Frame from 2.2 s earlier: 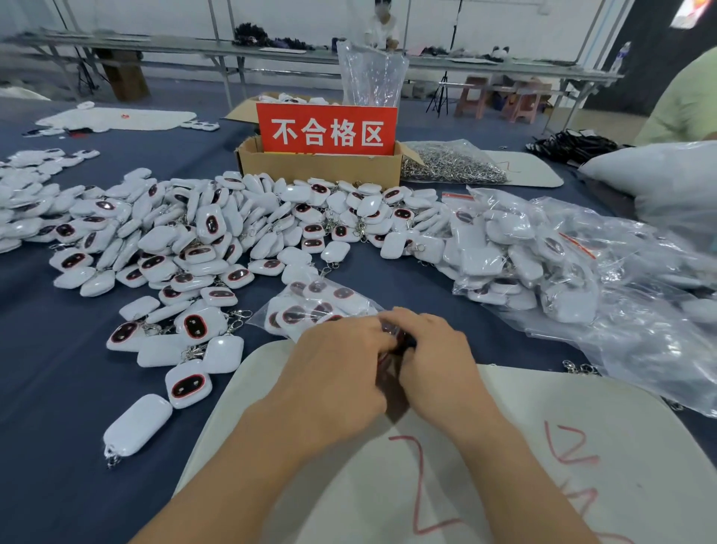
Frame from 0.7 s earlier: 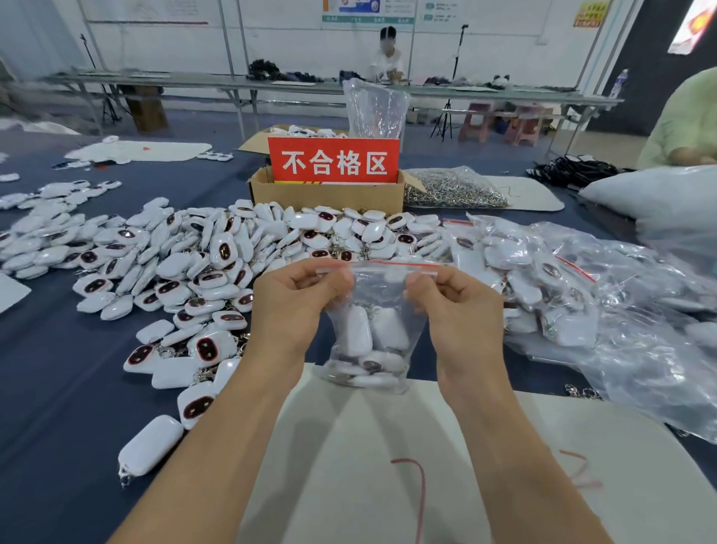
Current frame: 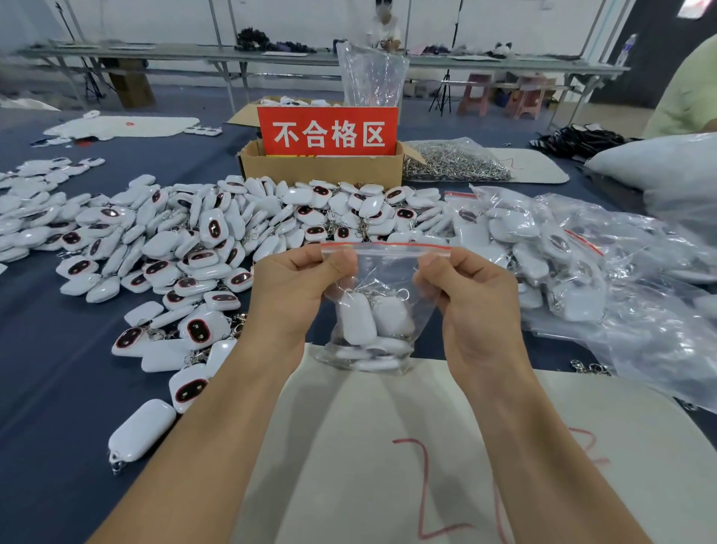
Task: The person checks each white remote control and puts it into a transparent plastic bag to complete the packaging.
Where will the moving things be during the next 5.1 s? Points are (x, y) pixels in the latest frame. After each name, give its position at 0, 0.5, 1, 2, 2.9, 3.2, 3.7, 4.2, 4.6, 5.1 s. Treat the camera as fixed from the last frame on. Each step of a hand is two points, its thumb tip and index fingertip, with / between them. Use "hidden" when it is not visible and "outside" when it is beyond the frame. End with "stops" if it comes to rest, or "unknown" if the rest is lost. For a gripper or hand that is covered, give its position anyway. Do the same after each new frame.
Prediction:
clear zip bag full of remotes: (378, 310) (377, 307) (377, 311) (381, 319) (382, 321) (382, 320) (380, 316) (378, 317) (379, 310) (382, 331)
left hand: (355, 251)/(354, 255) (352, 248)/(348, 246) (351, 254)/(352, 255) (391, 272)/(394, 266) (390, 269)/(393, 264) (382, 262)/(381, 264) (360, 246)/(375, 266) (334, 235)/(371, 266) (326, 228)/(358, 262) (384, 284)/(388, 288)
right hand: (417, 263)/(420, 266) (422, 258)/(423, 269) (422, 269)/(431, 270) (395, 274)/(393, 271) (394, 273)/(390, 269) (396, 275)/(395, 268) (409, 272)/(415, 274) (425, 264)/(411, 267) (431, 257)/(418, 262) (388, 291)/(393, 285)

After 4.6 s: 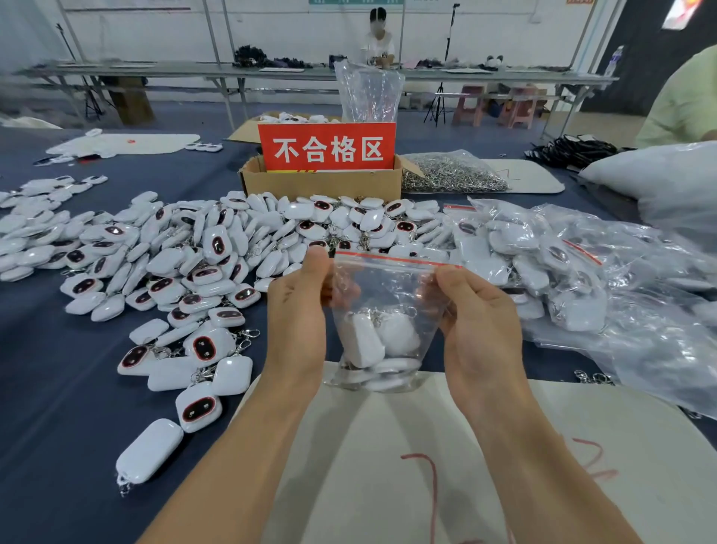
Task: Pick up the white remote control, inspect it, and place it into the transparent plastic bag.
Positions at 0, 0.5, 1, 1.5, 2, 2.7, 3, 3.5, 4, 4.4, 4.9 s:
clear zip bag full of remotes: (383, 324) (387, 346) (372, 320) (502, 307) (515, 269) (506, 272) stops
clear zip bag with red strip: hidden hidden hidden hidden hidden (523, 335) (421, 317) (418, 307) (433, 309) (432, 302) (427, 301)
left hand: (330, 245)/(362, 277) (388, 299)/(392, 304) (308, 255)/(357, 283) (498, 342)/(476, 283) (512, 316)/(511, 263) (500, 323)/(493, 291) (383, 314)/(387, 317) (346, 315)/(361, 307) (440, 363)/(424, 355) (426, 347)/(423, 345) (422, 352)/(421, 361)
right hand: (433, 271)/(422, 277) (392, 306)/(397, 300) (356, 338)/(358, 316) (522, 289)/(572, 245) (584, 345)/(564, 296) (548, 324)/(538, 298) (460, 326)/(451, 320) (481, 318)/(488, 307) (428, 332)/(412, 325) (437, 344)/(413, 317) (423, 333)/(413, 329)

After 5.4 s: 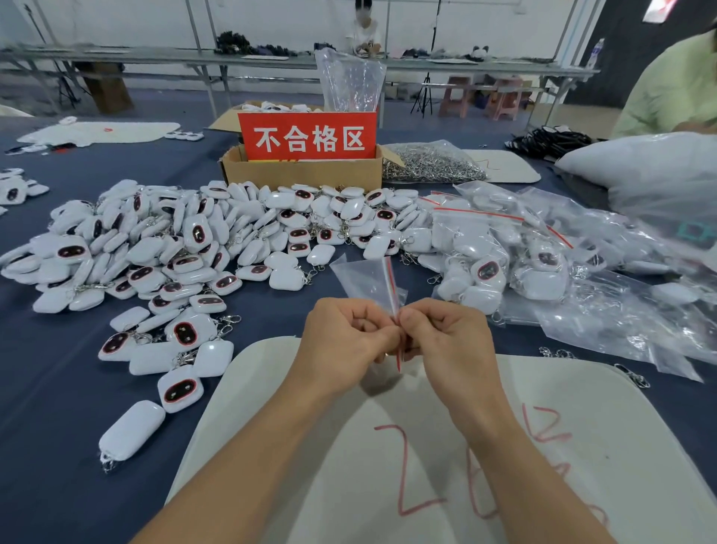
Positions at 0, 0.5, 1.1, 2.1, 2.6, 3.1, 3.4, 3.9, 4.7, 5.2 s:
clear zip bag with red strip: (375, 294) (379, 295) (402, 302) (409, 301) (393, 290) (353, 278) (376, 308) (383, 324) (379, 308) (481, 344)
white keychain remote control: (287, 278) (287, 278) (287, 278) (287, 278) (287, 278) (287, 278) (287, 278) (287, 278) (292, 273) (348, 287)
left hand: (398, 335)/(398, 340) (402, 338)/(394, 343) (407, 310)/(407, 327) (351, 294)/(359, 285) (387, 320)/(411, 307) (324, 282)/(319, 236) (338, 313)/(362, 291) (348, 291)/(352, 278) (290, 275)/(292, 302) (349, 302)/(354, 279)
right hand: (402, 314)/(389, 330) (404, 311)/(396, 334) (400, 318)/(400, 343) (446, 312)/(458, 326) (402, 333)/(397, 327) (441, 318)/(433, 281) (359, 356)/(392, 247) (399, 361)/(408, 291) (370, 341)/(363, 318) (397, 318)/(390, 284)

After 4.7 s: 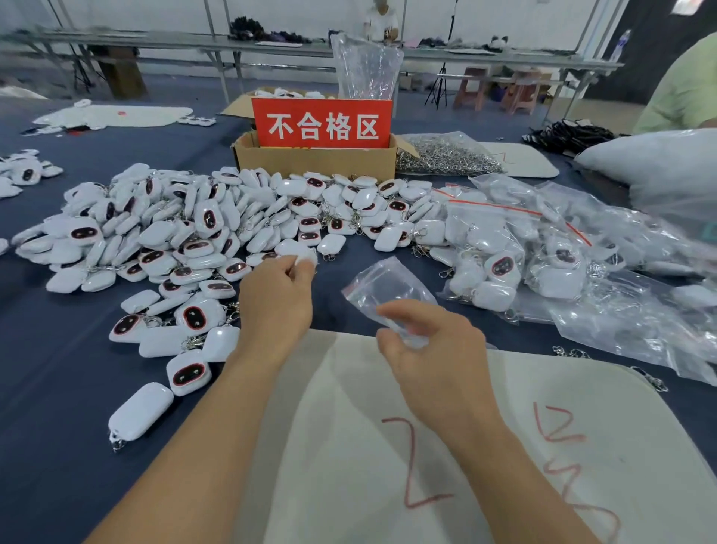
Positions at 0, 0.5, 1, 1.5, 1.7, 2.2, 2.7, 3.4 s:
clear zip bag with red strip: (392, 299) (498, 340) (498, 340) (498, 340) (498, 340) (498, 340) (498, 340) (426, 297)
white keychain remote control: (303, 261) (360, 277) (372, 318) (395, 314) (398, 306) (402, 305) (337, 261) (383, 321)
left hand: (301, 264)/(302, 291) (360, 293)/(366, 270) (380, 304)/(386, 272) (388, 308)/(404, 287) (392, 301)/(404, 296) (405, 299)/(407, 298) (334, 254)/(348, 258) (397, 311)/(381, 333)
right hand: (381, 333)/(374, 309) (410, 311)/(404, 275) (369, 327)/(373, 310) (401, 300)/(398, 309) (404, 299)/(398, 305) (387, 317)/(402, 304) (398, 305)/(412, 260) (411, 312)/(396, 302)

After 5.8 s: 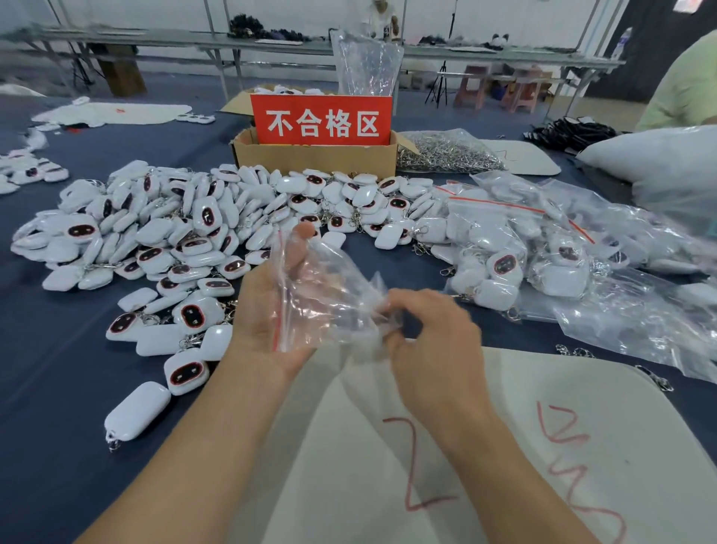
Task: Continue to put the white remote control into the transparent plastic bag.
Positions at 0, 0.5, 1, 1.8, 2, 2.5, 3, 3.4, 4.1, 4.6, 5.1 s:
clear zip bag with red strip: (334, 298) (384, 317) (400, 313) (396, 352) stops
white keychain remote control: hidden (411, 308) (415, 312) (427, 309) hidden hidden hidden hidden hidden hidden hidden
white keychain remote control: (233, 267) (233, 267) (233, 267) (344, 265) (379, 265) (415, 299) (415, 311) (408, 309) (403, 304) (413, 299) (426, 295)
left hand: (310, 252)/(327, 244) (327, 309)/(356, 263) (304, 283)/(291, 245) (248, 240)/(255, 231) (371, 257)/(374, 237) (402, 299)/(403, 257) (401, 302)/(408, 289) (399, 294)/(411, 291) (404, 292)/(405, 291) (387, 311)/(402, 287) (347, 372)/(399, 326)
right hand: (394, 333)/(379, 317) (421, 313)/(419, 272) (418, 298)/(408, 297) (449, 278)/(424, 280) (424, 275)/(401, 285) (411, 320)/(415, 293) (412, 316)/(418, 285) (411, 308)/(412, 279) (397, 322)/(406, 281) (400, 308)/(427, 289) (432, 289)/(432, 278)

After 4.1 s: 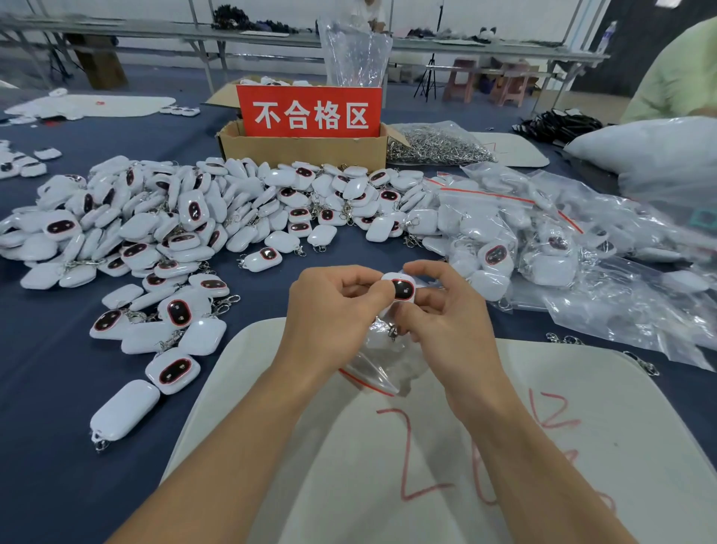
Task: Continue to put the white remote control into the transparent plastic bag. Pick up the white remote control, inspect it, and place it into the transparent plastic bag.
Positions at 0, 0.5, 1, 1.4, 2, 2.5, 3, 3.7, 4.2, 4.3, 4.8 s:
clear zip bag with red strip: (384, 353) (384, 353) (386, 341) (370, 324) (399, 303) (391, 285) (412, 305) (388, 279) (374, 299) stops
white keychain remote control: (397, 294) (406, 289) (420, 284) (379, 310) (412, 316) hidden hidden (361, 286) (369, 291) stops
white keychain remote control: (262, 259) (262, 259) (262, 259) (262, 259) (262, 259) (262, 259) (262, 259) (262, 259) (262, 259) (277, 268) (287, 262)
left hand: (397, 282)/(398, 281) (381, 302)/(395, 278) (341, 363)/(392, 317) (381, 309)/(373, 310) (379, 292)/(389, 283) (407, 302)/(417, 307) (383, 266)/(388, 252) (338, 267)/(345, 263) (279, 289)/(269, 249) (271, 285)/(262, 253) (272, 271)/(270, 228)
right hand: (391, 312)/(399, 271) (393, 298)/(420, 279) (425, 279)/(425, 268) (383, 317)/(394, 292) (385, 307)/(378, 287) (389, 334)/(387, 295) (409, 326)/(409, 321) (463, 290)/(437, 287) (362, 320)/(356, 297) (385, 318)/(387, 341) (388, 307)/(377, 311)

